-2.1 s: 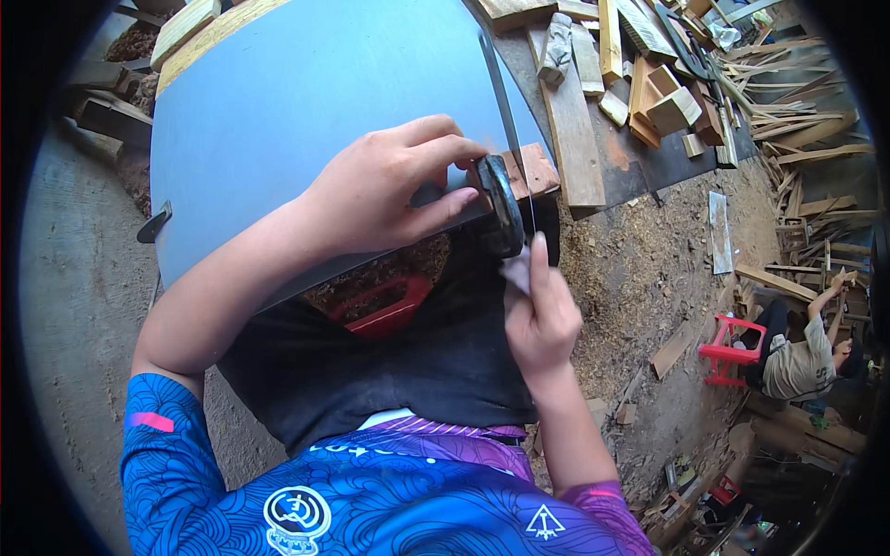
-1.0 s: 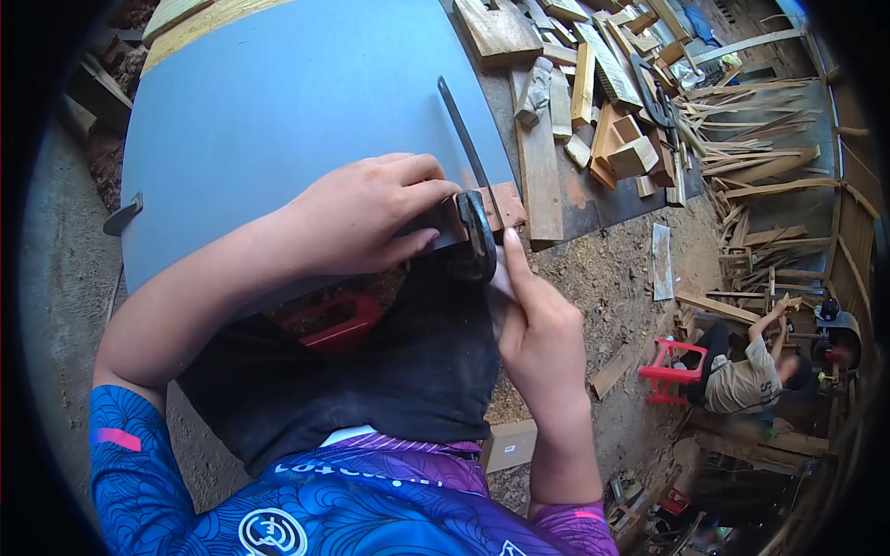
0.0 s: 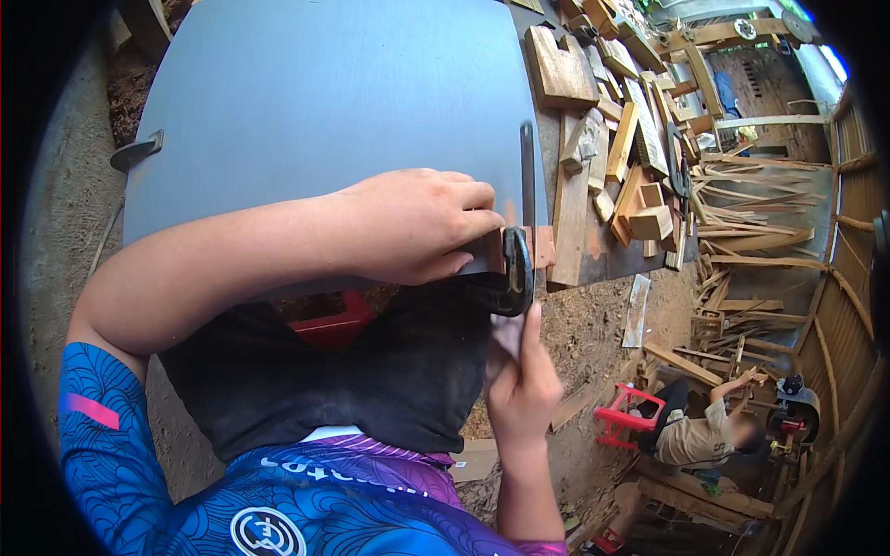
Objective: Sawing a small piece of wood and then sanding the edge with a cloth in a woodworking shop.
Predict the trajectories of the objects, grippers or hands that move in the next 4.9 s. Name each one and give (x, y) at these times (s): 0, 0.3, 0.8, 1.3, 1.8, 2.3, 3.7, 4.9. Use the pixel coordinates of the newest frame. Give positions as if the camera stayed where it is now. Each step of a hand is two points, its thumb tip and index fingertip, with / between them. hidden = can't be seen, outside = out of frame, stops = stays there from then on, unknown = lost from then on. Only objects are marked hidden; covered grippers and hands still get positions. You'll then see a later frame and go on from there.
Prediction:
hacksaw blade with cloth-wrapped grip: (530, 222) (532, 202) (536, 224) (541, 208) (533, 212) (527, 216) (543, 230) (524, 215)
right hand: (514, 349)/(539, 299) (512, 326)/(540, 279) (508, 350)/(526, 311) (507, 334)/(508, 315) (491, 333)/(499, 320) (487, 335)/(493, 311) (501, 357)/(499, 328) (488, 312)/(479, 294)

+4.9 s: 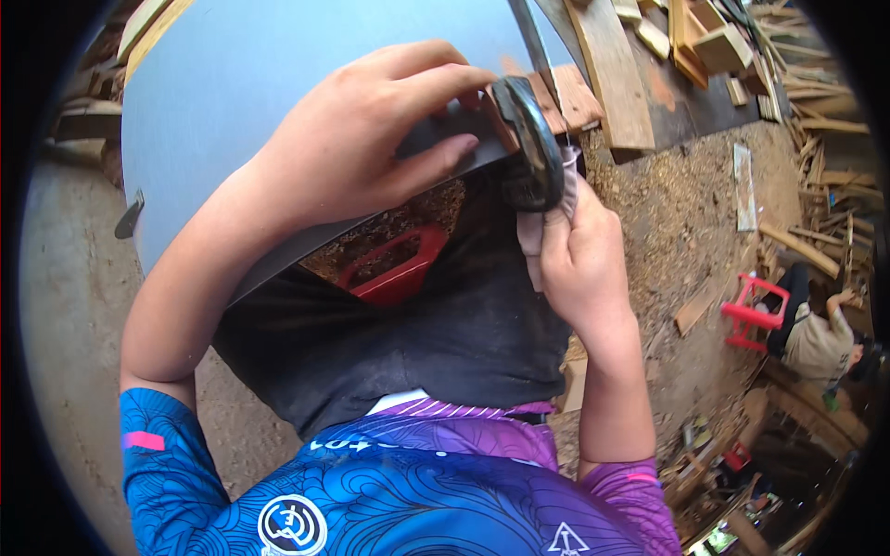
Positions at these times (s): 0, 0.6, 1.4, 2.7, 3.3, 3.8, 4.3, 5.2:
hacksaw blade with cloth-wrapped grip: (548, 81) (549, 134) (535, 82) (575, 69) (588, 114) (600, 115) (573, 124) (592, 104)
left hand: (452, 137)/(493, 86) (463, 149)/(485, 92) (473, 159)/(501, 97) (488, 165)/(500, 107) (492, 162)/(494, 116) (501, 161)/(507, 111) (489, 170)/(505, 116) (508, 168)/(515, 116)
right hand: (547, 214)/(531, 195) (550, 271)/(541, 246) (545, 216)/(529, 207) (565, 216)/(539, 197) (573, 261)/(551, 262) (585, 261)/(565, 253) (568, 255)/(550, 238) (584, 259)/(565, 258)

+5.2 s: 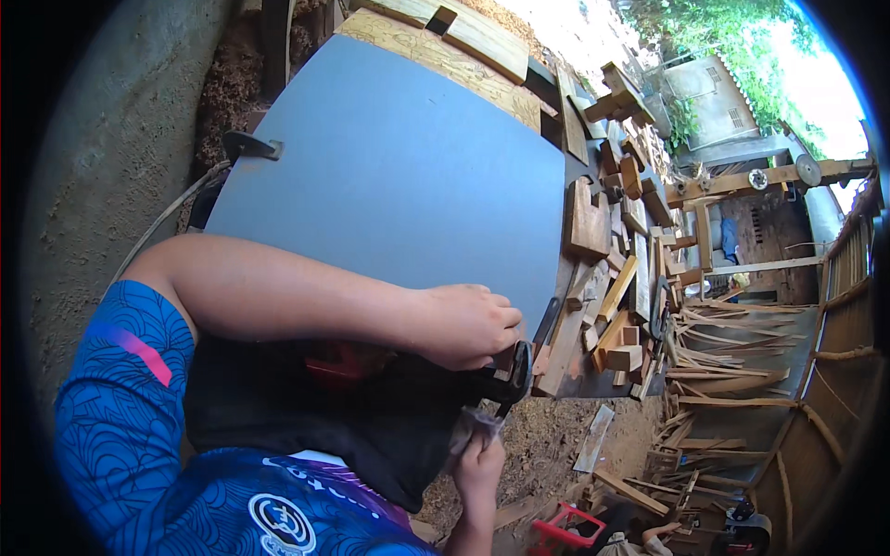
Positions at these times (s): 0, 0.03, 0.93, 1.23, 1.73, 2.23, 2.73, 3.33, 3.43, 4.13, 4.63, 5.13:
hacksaw blade with cloth-wrapped grip: (535, 347) (538, 343) (528, 326) (514, 340) (516, 356) (508, 371) (533, 345) (532, 353) (534, 353) (548, 303) (554, 315) (549, 318)
left hand: (481, 361)/(502, 337) (481, 360)/(501, 336) (471, 343)/(504, 324) (473, 334)/(507, 322) (475, 338)/(508, 324) (468, 354)/(499, 335) stops
right hand: (479, 430)/(466, 425) (484, 421)/(471, 416) (481, 402)/(470, 394) (473, 415)/(465, 407) (482, 429)/(474, 424) (474, 441)/(462, 432) (498, 437)/(505, 415) (508, 445)/(505, 428) (510, 446)/(508, 429) (507, 393)/(507, 375) (499, 393)/(494, 380) (495, 394)/(493, 377)

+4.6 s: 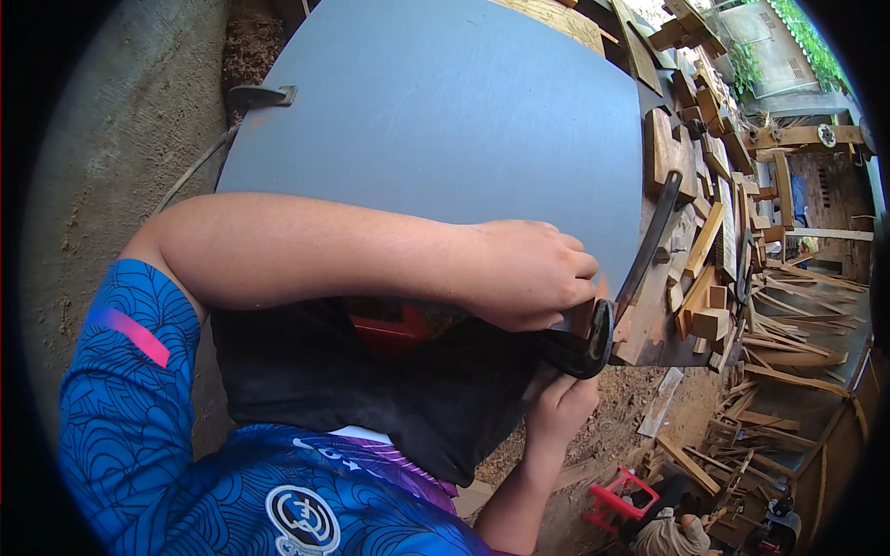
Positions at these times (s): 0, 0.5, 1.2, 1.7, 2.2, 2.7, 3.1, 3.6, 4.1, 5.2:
hacksaw blade with cloth-wrapped grip: (636, 278) (629, 281) (629, 303) (632, 299) (631, 280) (617, 266) (605, 277) (603, 274) (601, 272) (596, 366)
left hand: (550, 321)/(583, 296) (545, 319)/(575, 296) (550, 323)/(580, 299) (549, 321)/(578, 298) (546, 316)/(581, 294) (538, 305)/(587, 294) (540, 298)/(587, 289) (541, 295)/(585, 286) (534, 296)/(579, 285) (544, 288)/(556, 278)
right hand: (569, 366)/(565, 350) (564, 366)/(564, 345) (554, 386)/(557, 366) (559, 379)/(564, 360) (565, 366)/(571, 343) (567, 367)/(565, 363) (562, 368)/(560, 362) (550, 361)/(553, 341) (542, 368)/(542, 351) (516, 398)/(520, 386)

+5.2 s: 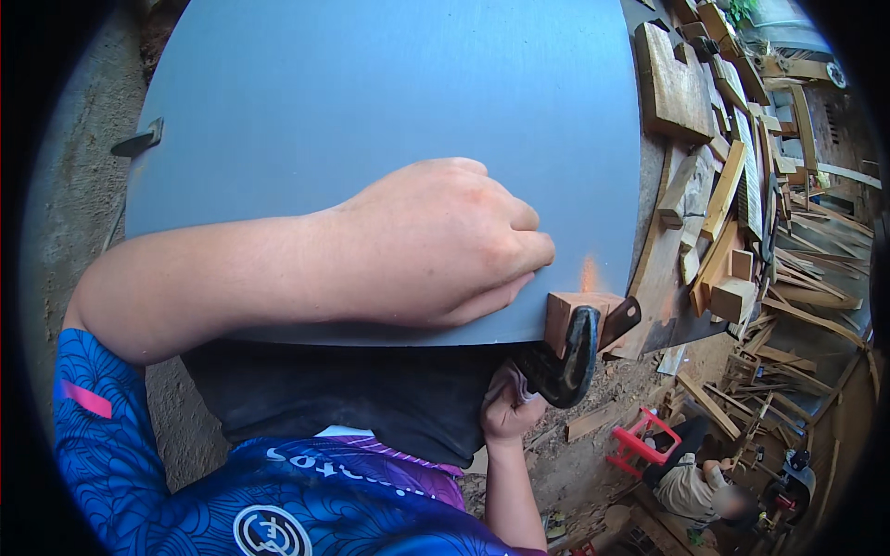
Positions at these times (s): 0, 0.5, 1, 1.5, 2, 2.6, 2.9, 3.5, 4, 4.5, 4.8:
hacksaw blade with cloth-wrapped grip: (601, 334) (618, 380) (621, 392) (618, 392) (600, 339) (610, 337) (607, 324) (610, 338) (593, 319) (591, 283) (587, 265)
left hand: (505, 279)/(523, 263) (500, 273)/(522, 253) (500, 275)/(522, 255) (501, 269)/(521, 255) (496, 261)/(512, 251) (515, 266)/(516, 254) (510, 256)/(505, 241) (519, 261)/(506, 249) (506, 270)/(511, 259) (506, 262)/(527, 254) (503, 245)/(519, 239)
right hand: (511, 376)/(515, 360) (511, 378)/(510, 364) (503, 380)/(507, 363) (496, 380)/(508, 359) (508, 369)/(521, 352) (572, 449)/(598, 411) (576, 448)/(600, 406) (578, 464)/(599, 417) (562, 439)/(591, 399) (549, 405)/(583, 367) (547, 386)/(580, 347)

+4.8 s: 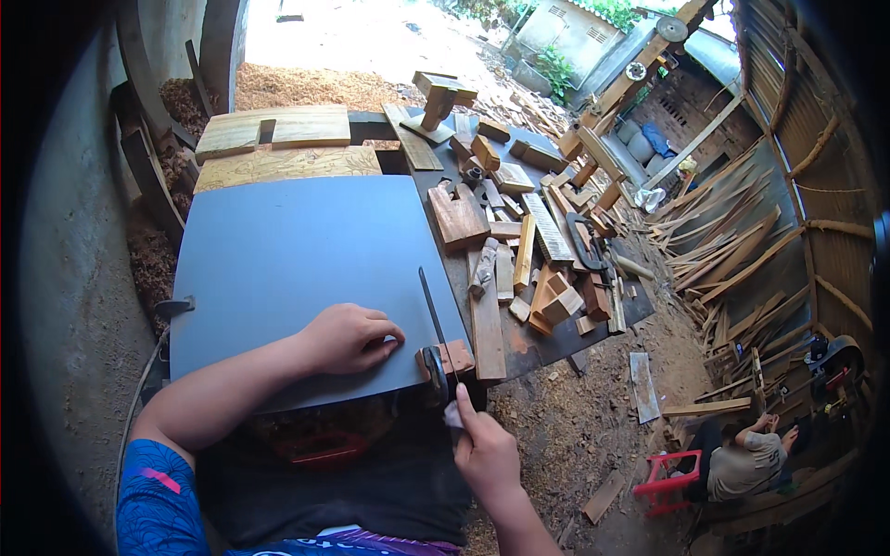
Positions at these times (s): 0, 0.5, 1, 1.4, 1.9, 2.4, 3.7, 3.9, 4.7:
hacksaw blade with cloth-wrapped grip: (442, 341) (440, 331) (440, 328) (442, 326) (453, 349) (454, 347) (438, 319) (452, 355) (441, 321)
left hand: (390, 348)/(399, 343) (387, 337)/(392, 331) (401, 339)/(410, 333) (425, 362)/(426, 354) (422, 389)/(429, 383) (422, 387)/(425, 381) (418, 369)/(414, 356) (423, 367)/(420, 355) (419, 364)/(410, 358)
right hand: (466, 430)/(461, 386) (460, 417)/(456, 375) (457, 412)/(456, 370) (466, 415)/(466, 364) (474, 446)/(474, 393) (474, 443)/(469, 389) (457, 412)/(458, 360) (465, 445)/(471, 395) (459, 417)/(460, 363)

